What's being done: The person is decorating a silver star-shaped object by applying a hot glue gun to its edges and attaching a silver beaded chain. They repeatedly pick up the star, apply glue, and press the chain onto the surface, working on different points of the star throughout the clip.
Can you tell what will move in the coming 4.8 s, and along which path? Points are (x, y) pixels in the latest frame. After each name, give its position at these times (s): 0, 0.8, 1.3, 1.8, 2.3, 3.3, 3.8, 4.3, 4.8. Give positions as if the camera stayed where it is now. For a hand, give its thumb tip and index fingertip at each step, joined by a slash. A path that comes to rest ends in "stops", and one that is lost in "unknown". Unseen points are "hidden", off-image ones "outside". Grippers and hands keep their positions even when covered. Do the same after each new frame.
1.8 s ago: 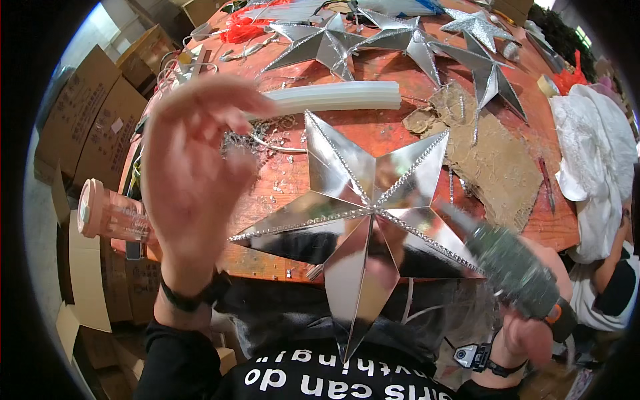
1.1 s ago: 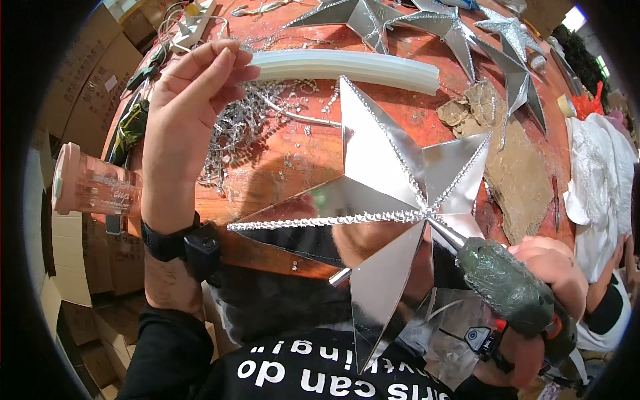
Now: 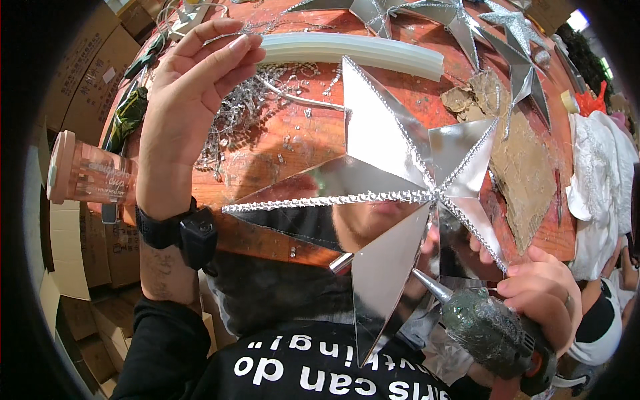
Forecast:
dark green hot glue gun: (492, 335) (467, 375) (444, 391) (524, 336) (544, 195) stops
silver beaded chain: hidden hidden hidden hidden hidden hidden (217, 163) (216, 196) (240, 266)
left hand: (226, 45)/(239, 28) (241, 52)/(233, 45) (246, 41)/(236, 49) (276, 76)/(271, 70) (240, 192)/(223, 184) (134, 249)/(116, 240) (150, 245)/(125, 213) (149, 240)/(138, 228) (169, 239)/(150, 222)
right hand: (502, 315)/(510, 302) (491, 350)/(498, 337) (480, 369)/(490, 353) (513, 331)/(540, 295) (560, 222)/(571, 190) (221, 265)/(211, 224) (208, 214)/(228, 169) (225, 263)/(228, 225) (274, 344)/(255, 315)

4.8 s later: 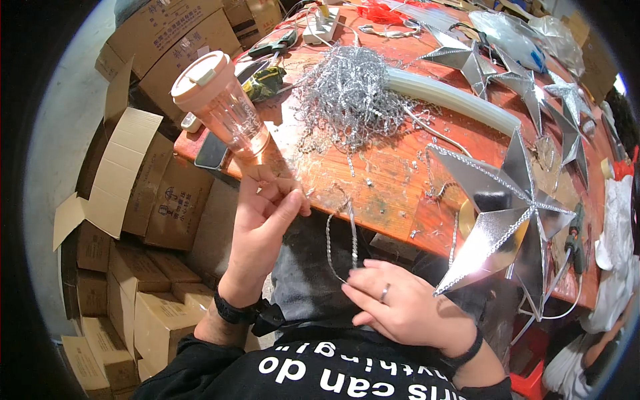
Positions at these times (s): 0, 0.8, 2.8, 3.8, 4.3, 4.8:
large silver star: (533, 205) (533, 205) (528, 207) (517, 213) (518, 212) (509, 214)
silver beaded chain: (352, 240) (501, 344) (531, 261) (527, 275) (528, 266) (520, 273)
left hand: (296, 195)/(281, 174) (487, 255)/(495, 210) (526, 208)/(534, 196) (519, 209)/(539, 186) (535, 207)/(540, 181) (523, 208)/(534, 185)
right hand: (356, 321)/(350, 288) (516, 361)/(515, 362) (558, 307)/(563, 301) (549, 337)/(553, 330) (556, 323)/(559, 317) (540, 336)/(559, 310)

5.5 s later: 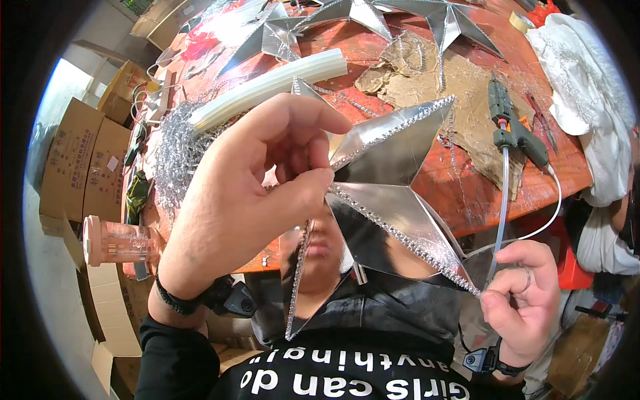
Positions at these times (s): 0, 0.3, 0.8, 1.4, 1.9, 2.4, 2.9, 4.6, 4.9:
large silver star: (334, 186) (331, 185) (332, 187) (323, 179) (313, 184) (319, 181) (334, 180) (451, 7) (451, 7)
silver beaded chain: (405, 240) (402, 240) (397, 234) (402, 224) (382, 208) (406, 206) (413, 203) hidden hidden
left hand: (320, 182)/(340, 130) (323, 180)/(337, 129) (327, 180)/(332, 126) (280, 136)/(313, 108) (210, 171)/(216, 140) (152, 188)/(148, 162) (181, 201)/(165, 171) (201, 146)/(196, 133) (189, 140)/(184, 133)
right hand: (482, 301)/(499, 254) (478, 295)/(488, 262) (479, 316)/(469, 283) (441, 270)/(470, 218) (453, 227)/(464, 175) (541, 204)/(528, 195) (417, 250)/(443, 176) (585, 51)/(581, 59) (528, 326)/(524, 337)

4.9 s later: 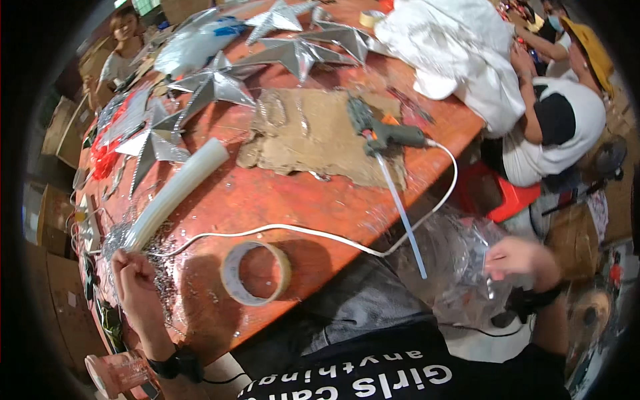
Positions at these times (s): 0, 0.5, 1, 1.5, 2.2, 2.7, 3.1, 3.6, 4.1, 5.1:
large silver star: hidden hidden hidden (463, 219) (262, 260) (237, 281) (222, 281) (224, 270) (217, 273) (214, 275)
dark green hot glue gun: (378, 130) (378, 130) (378, 130) (378, 130) (378, 130) (378, 130) (378, 130) (416, 94) (305, 287) (335, 302)
left hand: (132, 263)/(126, 258) (122, 259)/(110, 255) (118, 261)/(124, 263) (129, 253)/(138, 261) (145, 297)/(137, 229) (198, 314)/(183, 264) (202, 326)/(186, 267) (204, 321)/(200, 273) (206, 320)/(204, 276) (206, 322)/(205, 275)
right hand: (489, 267)/(492, 276) (390, 250)/(388, 243) (402, 271)/(402, 265) (474, 228)/(476, 231) (338, 217)/(332, 220) (353, 200)/(310, 233) (406, 123)/(400, 93) (409, 110)/(413, 96) (341, 338)/(342, 256) (381, 305)/(362, 271)

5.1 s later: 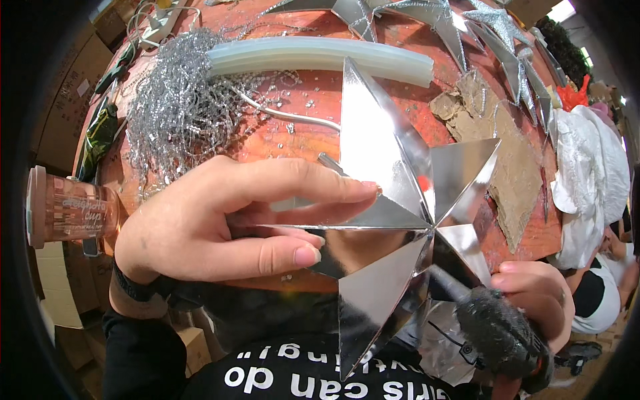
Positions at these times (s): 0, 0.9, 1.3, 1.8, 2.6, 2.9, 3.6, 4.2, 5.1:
large silver star: (433, 228) (440, 224) (442, 221) (441, 215) (424, 231) (435, 235) stops
dark green hot glue gun: (500, 335) (455, 389) (438, 398) outside (520, 169) (527, 176) stops
left hand: (311, 263)/(357, 192) (307, 254)/(358, 179) (309, 248)/(361, 172) (309, 253)/(360, 168) (362, 372)/(352, 251) (172, 212)/(174, 195) (185, 183)/(178, 180) unknown
right hand: (483, 346)/(501, 313) (475, 371)/(479, 361) (474, 380)/(471, 365) (463, 389)/(468, 374) (532, 190)/(526, 157) (575, 237)/(577, 217) (553, 332)/(548, 317) (562, 345)/(560, 330) unknown

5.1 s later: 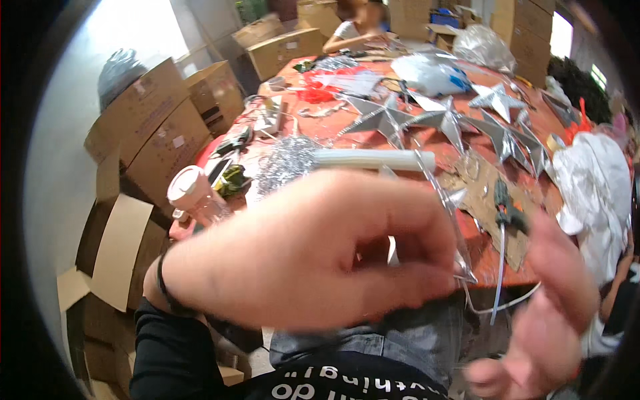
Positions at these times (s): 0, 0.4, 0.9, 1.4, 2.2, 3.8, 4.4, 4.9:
large silver star: (440, 205) (440, 205) (440, 205) (440, 205) (440, 205) (440, 205) (440, 205) (447, 187)
silver beaded chain: (445, 205) (477, 263) (473, 300) (454, 281) (447, 268) (439, 268) (432, 266) (440, 248)
left hand: (425, 288)/(430, 268) (441, 315)/(459, 292) (406, 251)/(409, 246) (398, 237)/(389, 229) (399, 225)/(387, 220) (402, 220)/(394, 214) (401, 221)/(390, 215) (391, 191)/(388, 206)
right hand: (464, 387)/(531, 301) (477, 305)/(492, 280) (529, 341)/(536, 342) (502, 326)/(516, 317) (498, 323)/(504, 315) (492, 320)/(494, 314) (477, 315)/(478, 307) (478, 320)/(479, 298)

